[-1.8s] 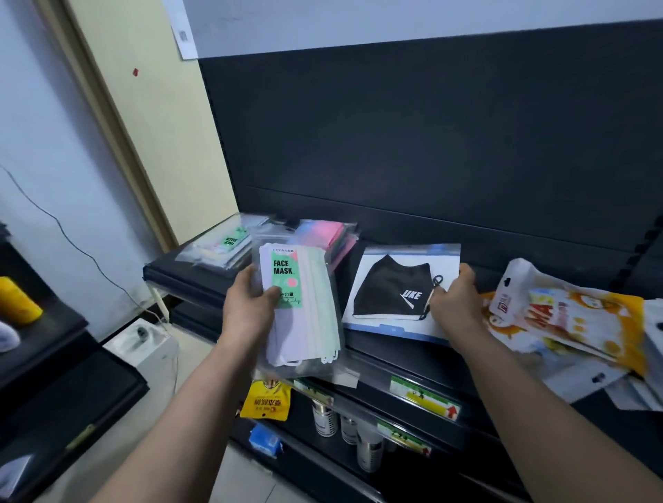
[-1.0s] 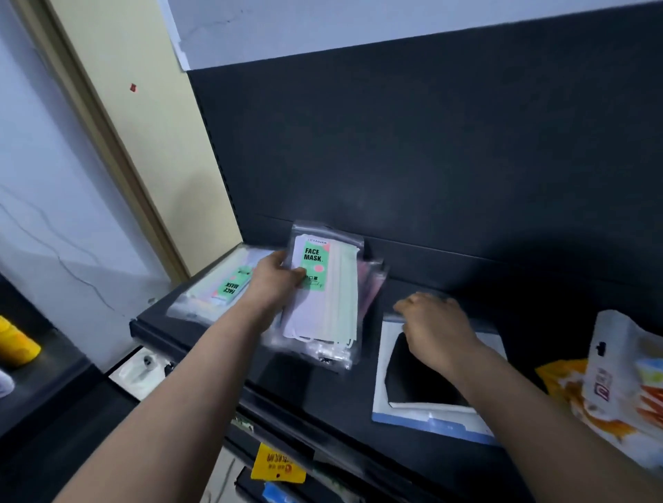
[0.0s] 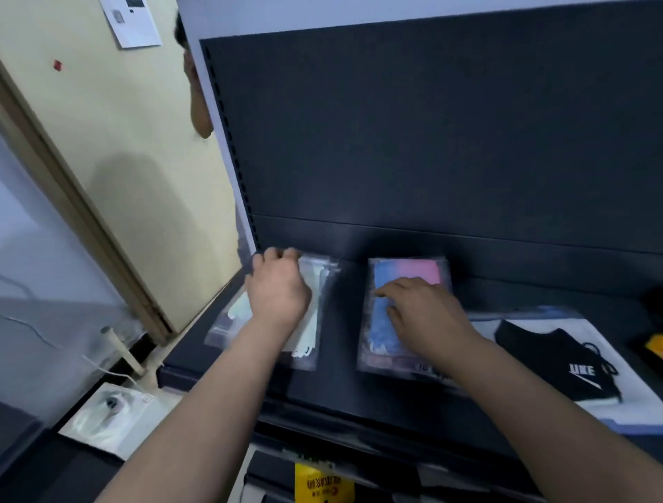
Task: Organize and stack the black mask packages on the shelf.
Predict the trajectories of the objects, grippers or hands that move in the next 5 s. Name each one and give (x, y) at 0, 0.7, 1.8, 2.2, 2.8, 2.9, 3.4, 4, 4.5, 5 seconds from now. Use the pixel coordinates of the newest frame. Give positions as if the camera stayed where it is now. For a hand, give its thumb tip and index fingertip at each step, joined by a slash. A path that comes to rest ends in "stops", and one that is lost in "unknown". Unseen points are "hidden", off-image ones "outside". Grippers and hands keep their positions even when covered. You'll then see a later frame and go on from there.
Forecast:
pastel face mask pack with green label: (292, 309) (320, 306) stops
stack of pink and blue mask packs: (404, 313) (375, 297) stops
black mask package: hidden outside outside outside outside outside outside outside (660, 367) (585, 370)
black mask package: hidden outside outside outside outside outside outside outside outside (611, 339)
left hand: (290, 277)/(294, 250) outside outside outside outside outside outside outside (585, 340)/(543, 328) (512, 330)/(496, 303)
right hand: (397, 305)/(373, 285) outside outside outside outside outside outside outside outside outside

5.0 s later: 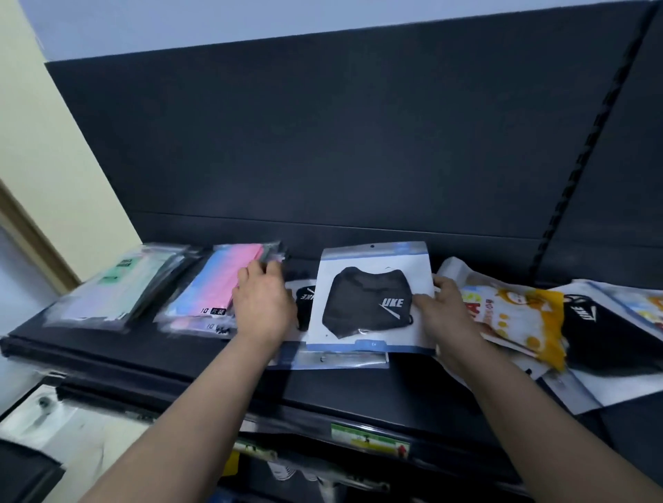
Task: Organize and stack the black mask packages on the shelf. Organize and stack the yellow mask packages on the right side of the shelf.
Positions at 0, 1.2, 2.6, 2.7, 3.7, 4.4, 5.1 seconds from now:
black mask package: (371, 299) (327, 301) stops
black mask package: (609, 340) (609, 340) outside (656, 253) (343, 308) (317, 304) (317, 304)
yellow mask package: (400, 325) (400, 325) (400, 325) (400, 325) (400, 325) (511, 345) (571, 345)
yellow mask package: (502, 313) (532, 309) (573, 323) (573, 323) (573, 323) (638, 331) outside
left hand: (281, 292)/(276, 272) (469, 321)/(472, 288) (637, 261)/(657, 278) (630, 267)/(627, 272) (352, 287)/(338, 255) (511, 345)/(520, 322) (573, 353)/(562, 326)
right hand: (410, 294)/(419, 275) (558, 331)/(531, 297) outside outside (461, 325)/(462, 305) (635, 374)/(614, 327) outside

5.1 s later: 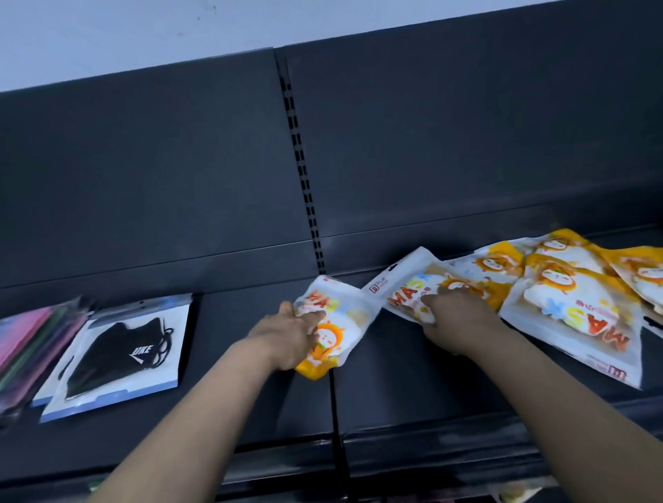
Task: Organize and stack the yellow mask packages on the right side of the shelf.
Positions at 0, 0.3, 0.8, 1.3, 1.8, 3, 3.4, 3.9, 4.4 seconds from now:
yellow mask package: (331, 326) (356, 325) (374, 338) (366, 335) stops
yellow mask package: (427, 290) (428, 267) (366, 301) (361, 298) (348, 303) stops
yellow mask package: (489, 270) (489, 270) (489, 270) (489, 270) (498, 269) (462, 286) (475, 281) (492, 276) (492, 276)
yellow mask package: (575, 311) (575, 311) (575, 311) (575, 311) (553, 319) (541, 318) (451, 272) (437, 285) (433, 289)
yellow mask package: (559, 251) (559, 251) (559, 251) (559, 251) (559, 251) (559, 251) (559, 251) (541, 265) (537, 263)
left hand: (321, 334)/(325, 312) (366, 332)/(324, 306) (357, 304)/(331, 280) (379, 306)/(375, 277) (504, 280)/(499, 268) (446, 273)/(434, 252) (454, 250)/(442, 227) (499, 261)/(491, 245) (583, 278)/(570, 241)
right hand: (423, 320)/(425, 303) (449, 271)/(458, 281) (416, 302)/(397, 285) (435, 294)/(418, 280) (570, 312)/(558, 278) (579, 316)/(576, 264) (491, 263)/(493, 237) (588, 265)/(564, 249) outside/(661, 260)

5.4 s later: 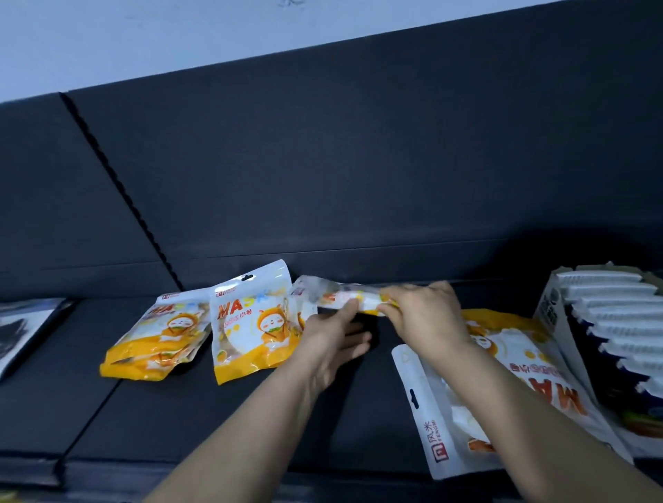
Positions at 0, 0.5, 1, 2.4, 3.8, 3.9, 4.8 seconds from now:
yellow mask package: (150, 363) (150, 363) (177, 364) (144, 357) (144, 357) (144, 357) (165, 366)
yellow mask package: (163, 330) (163, 330) (184, 322) (166, 314) (166, 314) (166, 314) (181, 345)
yellow mask package: (256, 324) (256, 324) (254, 319) (255, 340) (255, 340) hidden hidden
yellow mask package: (347, 299) (272, 289) hidden hidden hidden hidden hidden
yellow mask package: (528, 379) (528, 379) (528, 379) (433, 350) (375, 279) (370, 282) (193, 310)
yellow mask package: (451, 420) (451, 420) (451, 420) (404, 386) (258, 291) (246, 314) (217, 324)
left hand: (358, 301)/(363, 313) (251, 287)/(251, 284) (178, 322)/(179, 298) (395, 314)/(392, 329) (230, 271)/(217, 260) (239, 278)/(220, 253) (150, 296)/(144, 296)
right hand: (378, 303)/(382, 299) (330, 315)/(317, 301) (225, 341)/(230, 313) (446, 363)/(446, 328) (388, 281)/(377, 295) (377, 281)/(373, 294) (201, 327)/(228, 298)

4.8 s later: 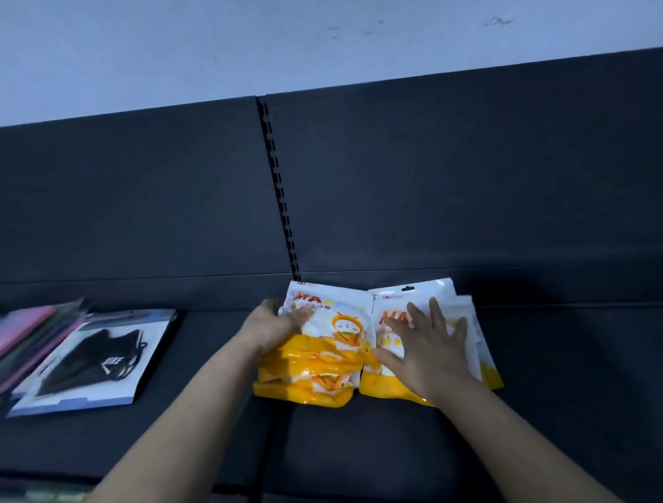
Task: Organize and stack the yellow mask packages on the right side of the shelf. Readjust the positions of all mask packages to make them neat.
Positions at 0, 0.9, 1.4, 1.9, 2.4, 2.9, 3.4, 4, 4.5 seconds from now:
stack of pink and blue mask packs: (29, 337) (29, 337) (29, 337) (29, 337) (29, 337) (27, 356) (108, 357) (144, 355) (156, 349)
black mask package: hidden hidden hidden hidden (174, 358) (160, 353) (160, 353) (160, 353) hidden
black mask package: (93, 361) (93, 361) (104, 359) (174, 367) (205, 369) (139, 365) stops
yellow mask package: (306, 388) (338, 389) (338, 389) (338, 389) (338, 389) hidden hidden hidden hidden
yellow mask package: (323, 327) (373, 329) (373, 329) (373, 329) (373, 329) hidden hidden hidden hidden
yellow mask package: (416, 342) (448, 355) hidden hidden hidden hidden hidden hidden hidden
left hand: (313, 310)/(288, 310) (204, 330)/(187, 316) (67, 348)/(61, 340) (156, 342)/(157, 331) (135, 334)/(134, 332) outside (49, 336)/(63, 317) outside/(21, 317) outside
right hand: (376, 345)/(386, 314) (272, 331)/(258, 318) (95, 357)/(104, 336) (177, 359)/(190, 346) (176, 360)/(174, 347) outside/(1, 328) (41, 352)/(59, 337) (22, 349)/(29, 331) outside

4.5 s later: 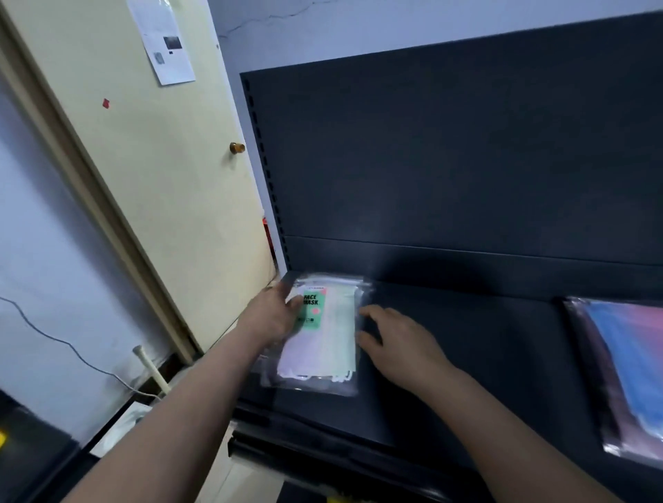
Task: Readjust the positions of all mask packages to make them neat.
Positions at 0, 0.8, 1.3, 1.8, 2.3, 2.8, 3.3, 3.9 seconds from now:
pastel face mask pack with green label: (321, 334) (527, 362) (516, 365) (344, 310) (319, 294) (319, 294) (319, 294) (313, 308)
pastel face mask pack with green label: hidden hidden hidden (506, 331) (367, 285) (328, 314) (333, 348) (365, 336)
stack of pastel face mask packs: (280, 363) (507, 413) (506, 411) (550, 373) stops
left hand: (301, 294)/(291, 281) (474, 347)/(482, 326) (451, 354)/(468, 353) (352, 344)/(354, 318) (276, 274)/(279, 262) (304, 333)/(309, 304) (325, 308)/(320, 316) (337, 334)/(339, 297)
right hand: (356, 327)/(357, 304) (502, 381)/(541, 364) (581, 367)/(553, 322) (464, 351)/(497, 316) (396, 329)/(362, 289) (328, 334)/(317, 309) (377, 333)/(369, 321) (317, 363)/(367, 325)

